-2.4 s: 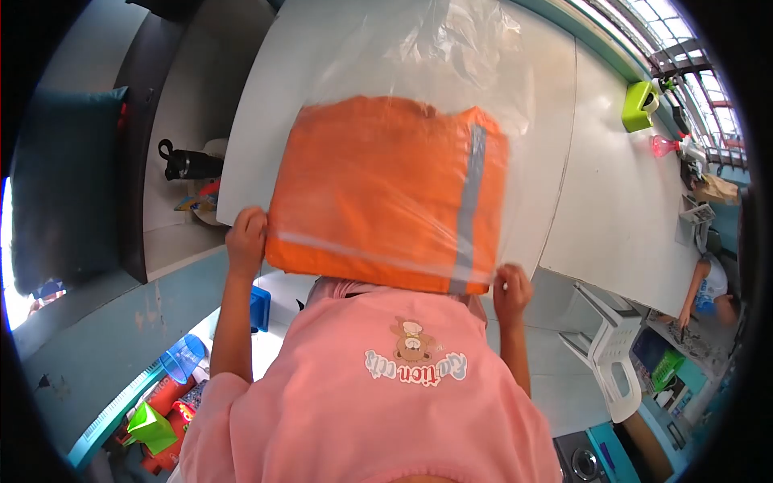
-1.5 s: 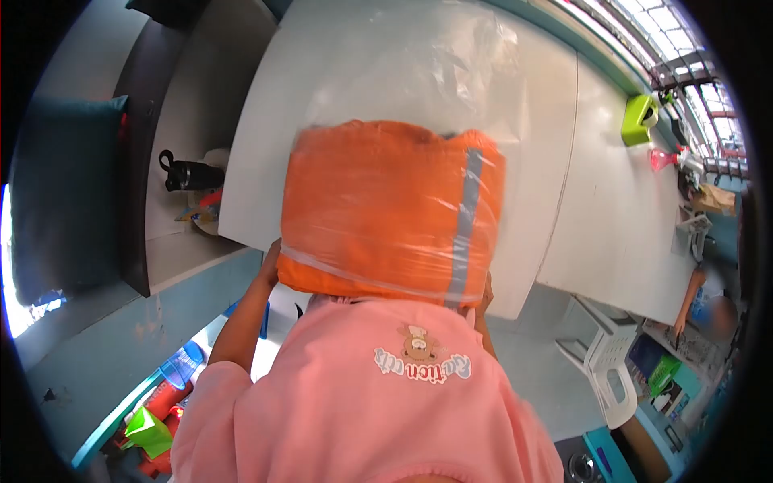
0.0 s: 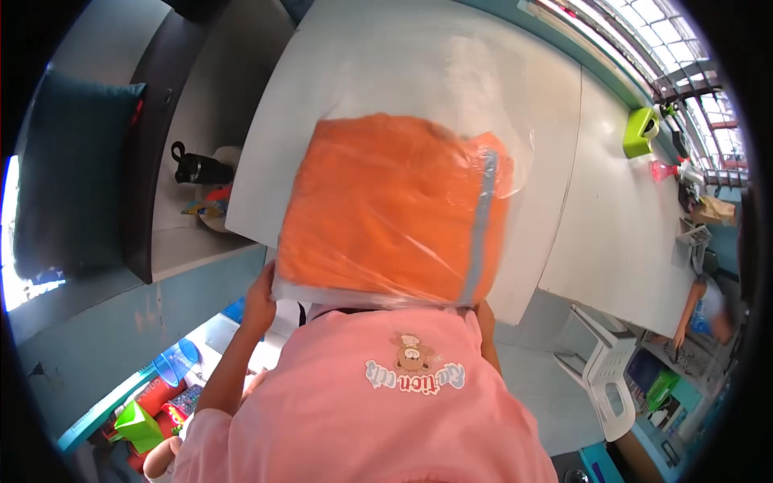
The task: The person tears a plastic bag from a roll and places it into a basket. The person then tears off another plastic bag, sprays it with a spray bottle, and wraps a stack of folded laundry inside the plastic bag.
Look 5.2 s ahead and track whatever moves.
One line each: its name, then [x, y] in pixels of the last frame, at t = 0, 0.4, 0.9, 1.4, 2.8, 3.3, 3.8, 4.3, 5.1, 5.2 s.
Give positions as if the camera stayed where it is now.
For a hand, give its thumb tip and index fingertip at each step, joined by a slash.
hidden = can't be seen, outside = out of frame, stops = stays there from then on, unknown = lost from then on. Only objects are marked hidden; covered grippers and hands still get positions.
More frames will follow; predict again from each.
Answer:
stack of folded laundry with orange top: [393, 210] [397, 200] [459, 89] stops
clear plastic bag: [405, 175] [413, 152] [449, 108] [448, 136] [448, 136] [448, 136] [448, 136] [448, 136] [439, 120] [437, 125]
left hand: [280, 289]/[276, 265] [301, 262]/[304, 245] [311, 154]/[319, 141] [397, 145]/[391, 128] [333, 132]/[339, 121] [326, 127]/[336, 126] [320, 194]/[325, 175] [338, 156]/[325, 137] [332, 187]/[332, 169] [324, 184]/[325, 171]
right hand: [458, 307]/[465, 303] [457, 281]/[461, 271] [493, 229]/[495, 218] [504, 283]/[498, 280] [500, 294]/[498, 286] [537, 255]/[530, 246] [494, 249]/[493, 248] [555, 242]/[550, 236] [547, 227]/[538, 232] [546, 238]/[539, 244]

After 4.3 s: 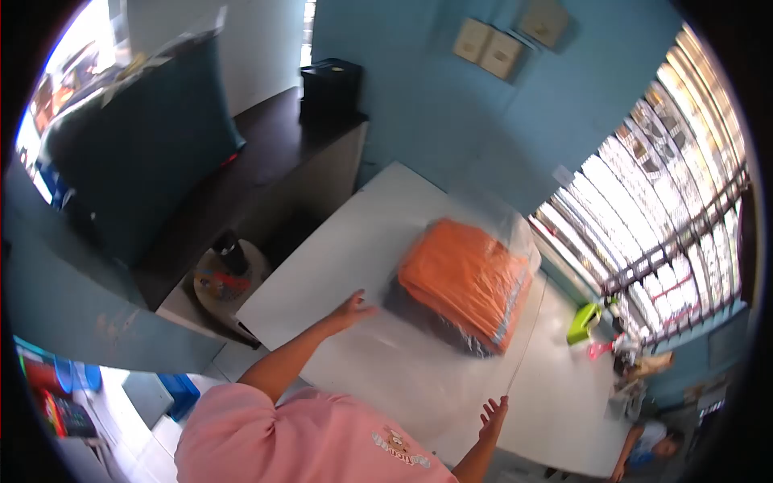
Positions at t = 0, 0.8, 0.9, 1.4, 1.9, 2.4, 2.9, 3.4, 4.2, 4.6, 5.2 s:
clear plastic bag: [443, 321] [444, 308] [442, 311] [449, 310] [453, 306] [450, 307] [445, 306] [440, 312] [441, 309] [444, 312] [444, 317]
left hand: [375, 310]/[362, 291] [359, 330]/[356, 316] [355, 326]/[350, 315] [406, 289]/[378, 268] [414, 293]/[386, 286] [409, 298]/[395, 304] [404, 303]/[397, 313] [385, 137]/[376, 107] [375, 290]/[374, 286] [389, 305]/[368, 285] [380, 309]/[379, 315]
right hand: [506, 400]/[500, 398] [496, 394]/[488, 398] [495, 402]/[487, 407] [505, 363]/[511, 368] [497, 353]/[491, 354] [494, 350]/[484, 351] [492, 353]/[468, 350] [486, 358]/[469, 354] [487, 357]/[476, 351] [484, 357]/[469, 353] [485, 364]/[468, 370]

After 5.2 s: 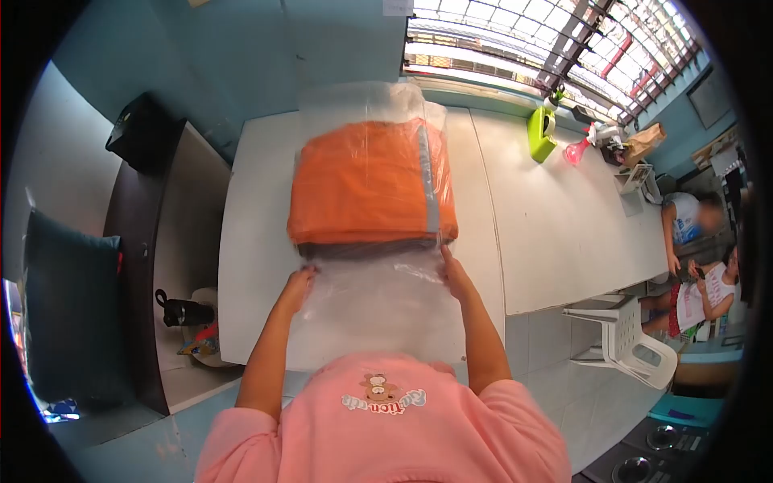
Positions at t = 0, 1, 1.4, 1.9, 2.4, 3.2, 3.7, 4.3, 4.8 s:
stack of folded laundry with orange top: [372, 187] [368, 181] [371, 184] [371, 189] [372, 259] [391, 262] [392, 263] [386, 258] [360, 275]
clear plastic bag: [372, 229] [370, 228] [374, 225] [372, 228] [373, 272] [391, 267] [392, 270] [388, 269] [362, 287]
left hand: [311, 267]/[317, 270] [294, 310]/[283, 299] [278, 242]/[283, 244] [276, 247]/[294, 254] [295, 325]/[292, 325] [345, 259]/[326, 229] [344, 261]/[327, 231] [385, 227]/[374, 196] [303, 213]/[299, 196]
right hand: [446, 248]/[435, 264] [449, 284]/[454, 279] [438, 228]/[459, 232] [438, 240]/[431, 261] [452, 316]/[448, 314] [411, 255]/[434, 223] [415, 256]/[434, 224] [413, 216]/[434, 191] [497, 217]/[484, 204]

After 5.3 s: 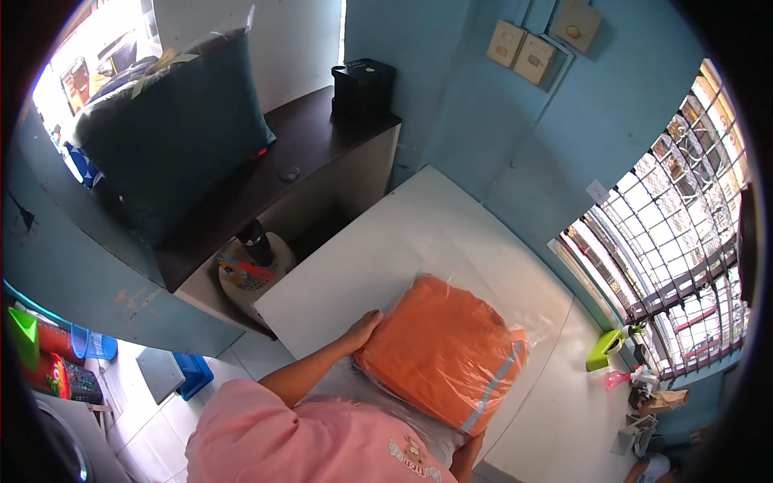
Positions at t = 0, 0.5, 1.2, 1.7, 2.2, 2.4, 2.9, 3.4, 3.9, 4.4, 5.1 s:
stack of folded laundry with orange top: [440, 353] [441, 352] [441, 366] [499, 316] [494, 307] [488, 305] [458, 342] [485, 306] [480, 313] stops
clear plastic bag: [435, 362] [434, 361] [426, 376] [458, 354] [456, 344] [453, 344] [435, 373] [451, 343] [444, 349] [431, 357] [431, 362]
left hand: [382, 313]/[381, 313] [364, 350]/[355, 343] [370, 342]/[366, 341] [395, 321]/[392, 325] [404, 298]/[387, 284] [439, 313]/[423, 302] [390, 354]/[386, 358] [419, 314]/[415, 319] [369, 367]/[373, 362] [321, 382]/[322, 385] [307, 397]/[303, 381]
right hand: [489, 427]/[478, 418] [487, 435]/[470, 431] [434, 442]/[427, 440] [475, 406]/[469, 405] [518, 394]/[525, 401] [501, 376]/[505, 375] [467, 416]/[456, 420] [499, 383]/[490, 390] [461, 430]/[455, 429] [443, 466]/[444, 462] [431, 463]/[441, 458]

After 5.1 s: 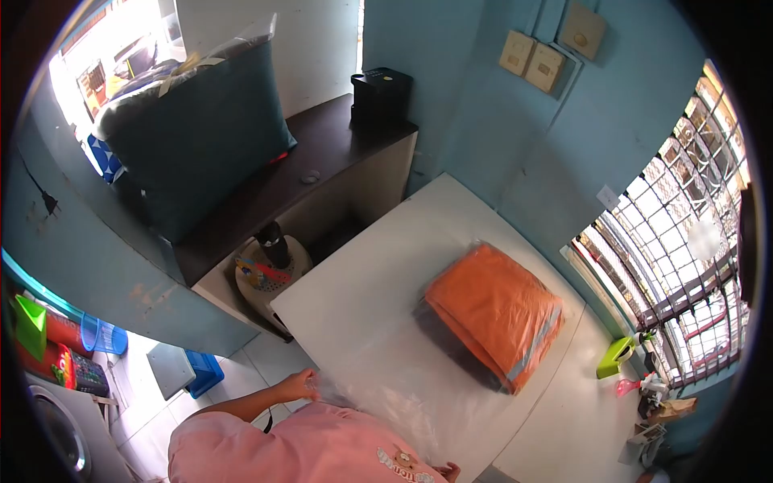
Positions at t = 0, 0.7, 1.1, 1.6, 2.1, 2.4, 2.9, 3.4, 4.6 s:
clear plastic bag: [443, 365] [435, 372] [438, 388] [433, 403] [419, 399] [413, 403] [414, 417] [386, 440] [465, 406]
left hand: [319, 395]/[316, 379] [301, 394]/[299, 391] [293, 379]/[290, 379] [291, 384]/[289, 371] [279, 385]/[286, 381] [282, 389]/[287, 381] [286, 384]/[283, 381] [291, 398]/[291, 396] [334, 342]/[331, 329]
right hand: [439, 467]/[449, 462] [440, 475]/[436, 479] outside/[441, 478] outside outside outside outside outside outside

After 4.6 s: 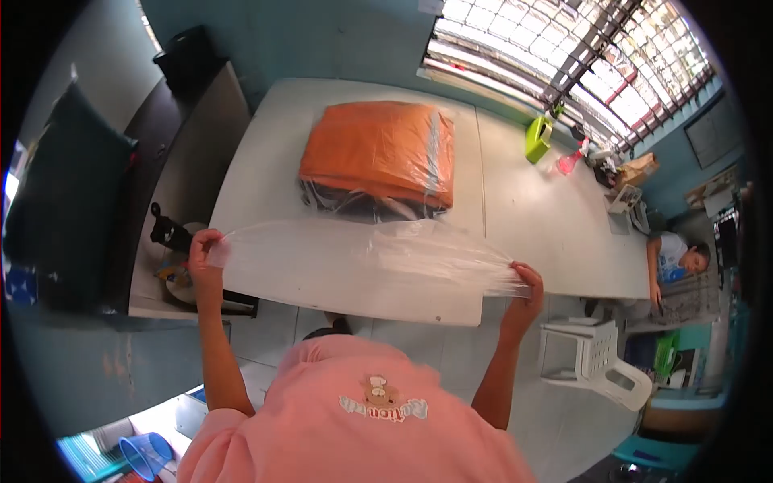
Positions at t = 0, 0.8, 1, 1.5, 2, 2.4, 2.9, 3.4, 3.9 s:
stack of folded laundry with orange top: [378, 157] [390, 134] [397, 123] [406, 241] [401, 142] [409, 93] [407, 148] [403, 189] [373, 216]
clear plastic bag: [374, 220] [424, 63] [463, 37] [475, 143] [447, 33] [461, 33] [462, 173] [468, 165] [399, 186]
left hand: [226, 246]/[216, 236] [188, 4]/[185, 0] outside unknown
right hand: [516, 281]/[521, 269] [635, 133]/[636, 121] [660, 85]/[653, 74] [688, 111]/[685, 104] [629, 8]/[622, 9] [622, 80]/[612, 79] [604, 263]/[600, 261] [569, 172]/[565, 173] [491, 148]/[487, 150]

